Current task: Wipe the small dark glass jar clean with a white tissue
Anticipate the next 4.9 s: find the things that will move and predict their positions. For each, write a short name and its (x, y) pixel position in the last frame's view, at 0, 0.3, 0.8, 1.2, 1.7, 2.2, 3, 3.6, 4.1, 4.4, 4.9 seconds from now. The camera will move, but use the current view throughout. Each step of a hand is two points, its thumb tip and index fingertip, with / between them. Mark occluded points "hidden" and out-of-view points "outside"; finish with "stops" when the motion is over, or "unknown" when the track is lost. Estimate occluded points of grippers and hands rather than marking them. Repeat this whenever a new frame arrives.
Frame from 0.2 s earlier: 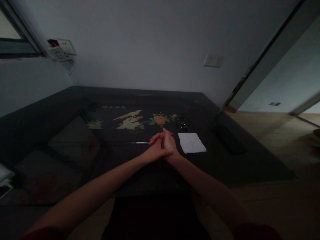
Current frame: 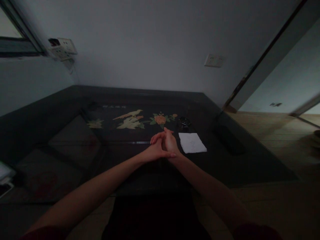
white tissue: (192, 143) (192, 143) (192, 143) (192, 143) (192, 143) (192, 143) (192, 143) (195, 143) (177, 145) (137, 142) (122, 141)
left hand: (176, 156)/(173, 133) (175, 152)/(174, 135) (173, 147)/(173, 136) (172, 145)/(173, 137) (171, 141)/(171, 135) (171, 142)/(164, 124) (171, 152)/(180, 154) (194, 145)/(195, 137) (177, 152)/(182, 143) (140, 145)/(143, 136) (127, 142)/(129, 135)
right hand: (165, 125)/(156, 142) (163, 126)/(156, 144) (162, 128)/(157, 146) (163, 129)/(156, 145) (163, 127)/(152, 144) (158, 127)/(147, 131) (197, 116)/(196, 114) (184, 130)/(188, 117) (183, 129)/(188, 117) (181, 128)/(188, 116) (179, 128)/(185, 117)

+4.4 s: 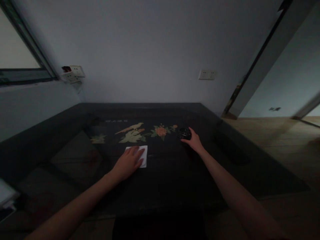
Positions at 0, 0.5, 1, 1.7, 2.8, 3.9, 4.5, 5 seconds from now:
small dark glass jar: (186, 135) (182, 134) (151, 136) (136, 137) (132, 137) stops
white tissue: (138, 156) (124, 155) (124, 158) (127, 159) (122, 158) stops
left hand: (142, 159)/(144, 150) (129, 156)/(130, 149) (129, 158)/(130, 150) (132, 158)/(134, 149) (149, 159)/(152, 159) (167, 173)/(162, 178) stops
right hand: (181, 139)/(187, 127) (179, 139)/(184, 128) (149, 144)/(152, 130) (140, 144)/(140, 132) (161, 151)/(158, 150) (161, 159)/(169, 166) stops

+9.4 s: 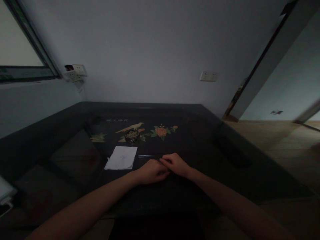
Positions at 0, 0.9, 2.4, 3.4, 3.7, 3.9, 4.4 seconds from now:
left hand: (166, 175)/(163, 179) (166, 174)/(162, 179) (166, 174)/(163, 178) (166, 175)/(163, 179) (166, 175)/(164, 178) (166, 175)/(163, 178) (160, 167)/(160, 170)

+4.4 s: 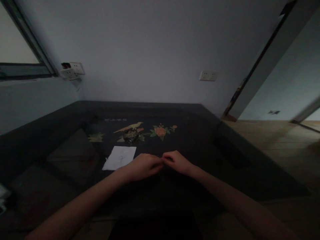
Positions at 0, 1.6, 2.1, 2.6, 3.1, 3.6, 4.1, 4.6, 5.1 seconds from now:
small dark glass jar: (130, 136) hidden (133, 137) (151, 136) (154, 135) (153, 139) (152, 142) (156, 145) (156, 147)
white tissue: (119, 157) (119, 157) (129, 158) (175, 133) (172, 121) (172, 122) (170, 136) (174, 133) (163, 138)
right hand: (161, 160)/(164, 166) (132, 152)/(137, 146) (142, 148)/(142, 147) (182, 134)/(182, 135) (177, 136)/(179, 134) (176, 133)/(175, 131) (175, 135)/(174, 133) (176, 134)/(175, 132) (164, 147)/(156, 144)

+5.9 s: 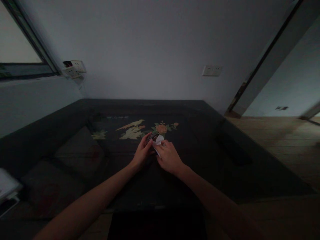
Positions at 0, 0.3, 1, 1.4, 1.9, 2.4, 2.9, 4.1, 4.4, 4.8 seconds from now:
white tissue: (158, 143) (160, 148) (161, 145) (159, 153) (161, 146) (160, 148) (160, 150) (160, 145) (159, 145) (154, 148)
left hand: (153, 140)/(152, 133) (155, 142)/(155, 135) (154, 140)/(154, 136) (156, 142)/(155, 135) (155, 141)/(155, 136) (156, 142)/(155, 136) (155, 141)/(155, 136) (153, 140)/(153, 136) (152, 139)/(155, 139) (152, 138)/(154, 140)

